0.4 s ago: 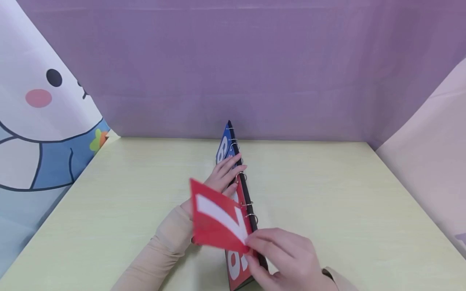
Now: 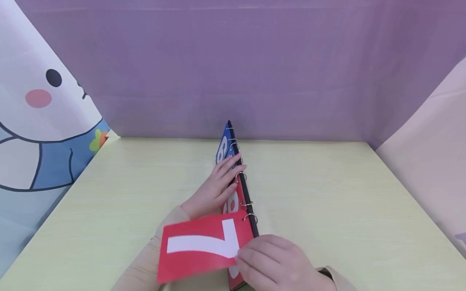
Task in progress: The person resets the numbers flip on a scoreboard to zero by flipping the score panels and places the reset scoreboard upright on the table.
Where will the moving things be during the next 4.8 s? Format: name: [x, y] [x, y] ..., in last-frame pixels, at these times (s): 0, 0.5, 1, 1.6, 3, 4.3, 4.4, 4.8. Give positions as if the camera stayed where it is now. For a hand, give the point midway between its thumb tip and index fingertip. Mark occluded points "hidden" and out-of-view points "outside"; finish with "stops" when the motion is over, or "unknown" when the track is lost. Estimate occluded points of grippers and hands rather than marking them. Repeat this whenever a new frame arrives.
red 6/7 number card: [204, 246] [222, 258] [228, 258] [236, 254] [241, 252] stops
right hand: [232, 275] [237, 279] [239, 282] [241, 272] [260, 234] [269, 235] [271, 235] [273, 233]

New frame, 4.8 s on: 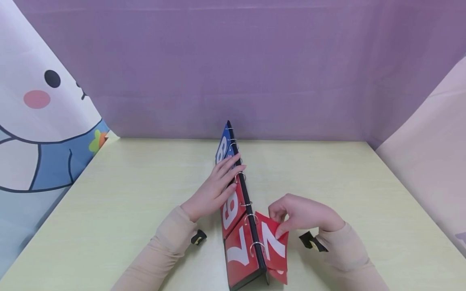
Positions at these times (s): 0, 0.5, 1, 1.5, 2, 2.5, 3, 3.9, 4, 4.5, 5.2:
red 7/8 number card: [272, 242] [285, 237] [287, 236] [300, 231] [302, 219] [295, 218] [279, 208] [205, 232] [205, 232] [213, 257] [228, 256]
right hand: [273, 234] [288, 220] [288, 219] [313, 208] [335, 192] [330, 209] [288, 216] [237, 261] [235, 266] [236, 280] [240, 280]

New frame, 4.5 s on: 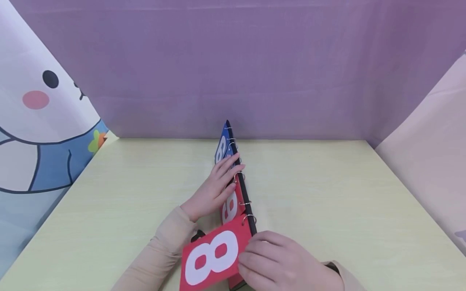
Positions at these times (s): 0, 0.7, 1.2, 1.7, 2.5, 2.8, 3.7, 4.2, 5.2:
red 7/8 number card: [213, 257] [227, 255] [235, 254] [238, 252] stops
right hand: [236, 279] [240, 279] [238, 276] [266, 212] [256, 230] [256, 233] [270, 233] [279, 233] [283, 227]

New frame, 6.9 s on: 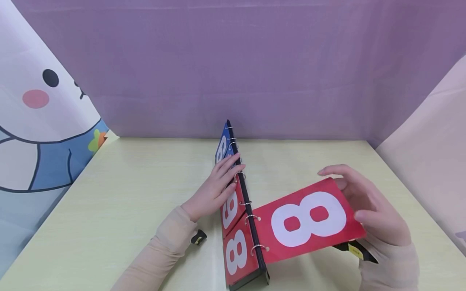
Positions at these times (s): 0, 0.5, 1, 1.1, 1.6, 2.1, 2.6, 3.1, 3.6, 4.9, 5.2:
red 8/9 number card: [307, 220] [306, 216] [298, 212] [297, 212] [291, 211] [280, 213] [236, 224] [204, 250] [211, 250] [235, 251] [241, 255]
right hand: [331, 194] [332, 215] [317, 212] [316, 209] [310, 208] [272, 229] [256, 260] [238, 269] [235, 276] [238, 276] [268, 219]

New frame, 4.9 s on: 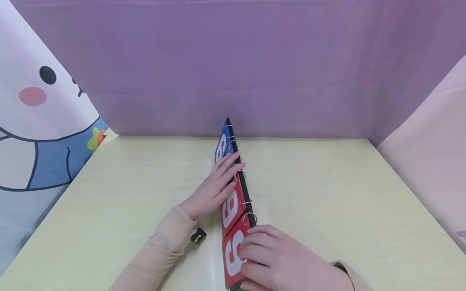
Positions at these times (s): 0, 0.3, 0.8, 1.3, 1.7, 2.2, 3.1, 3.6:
left hand: [240, 174] [239, 173] [240, 174] [238, 169] [248, 221] [259, 269] stops
right hand: [237, 277] [268, 219] [257, 198] [253, 196] [251, 197] [250, 199] [259, 198] [259, 198]

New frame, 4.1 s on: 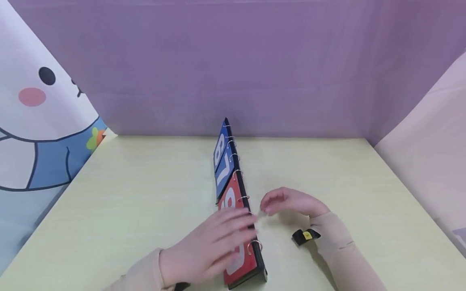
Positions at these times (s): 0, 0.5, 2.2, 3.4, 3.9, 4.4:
red 9/0 number card: hidden hidden [302, 216] [205, 252] [223, 254] [232, 251]
left hand: [249, 243] [237, 203] [234, 188] stops
right hand: [262, 211] [261, 231] [304, 221] [230, 275] [235, 281] [231, 282]

